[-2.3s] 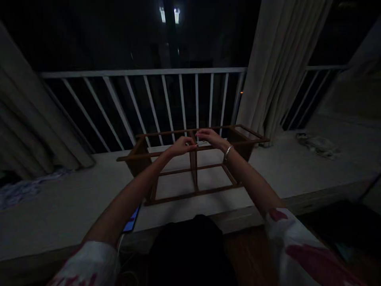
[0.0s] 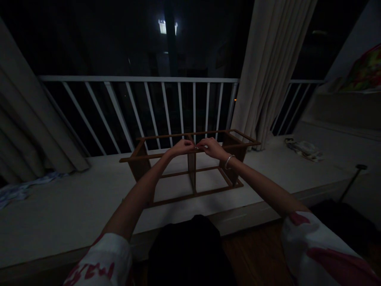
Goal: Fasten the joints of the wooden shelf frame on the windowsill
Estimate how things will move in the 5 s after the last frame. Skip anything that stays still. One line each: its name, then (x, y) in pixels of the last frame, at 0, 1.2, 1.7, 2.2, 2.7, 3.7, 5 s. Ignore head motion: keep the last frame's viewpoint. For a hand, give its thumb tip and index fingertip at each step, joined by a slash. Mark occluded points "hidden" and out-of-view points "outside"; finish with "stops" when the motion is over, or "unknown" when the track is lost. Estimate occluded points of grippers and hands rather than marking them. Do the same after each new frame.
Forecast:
left hand: (196, 148)/(195, 150) (198, 147)/(193, 151) (198, 148)/(193, 153) (196, 146)/(193, 151) (194, 146)/(191, 151) (184, 155)/(176, 160) (183, 156)/(176, 160)

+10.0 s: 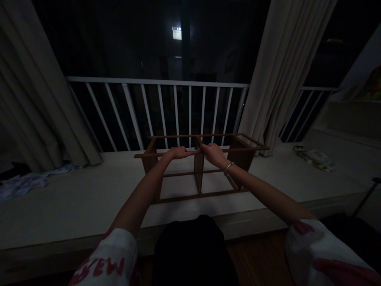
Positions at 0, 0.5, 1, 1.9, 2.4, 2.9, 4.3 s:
right hand: (206, 150)/(203, 150) (206, 150)/(204, 150) (206, 152)/(203, 152) (210, 155)/(204, 150) (214, 153)/(204, 148) (212, 149)/(206, 149) (204, 150)/(204, 147)

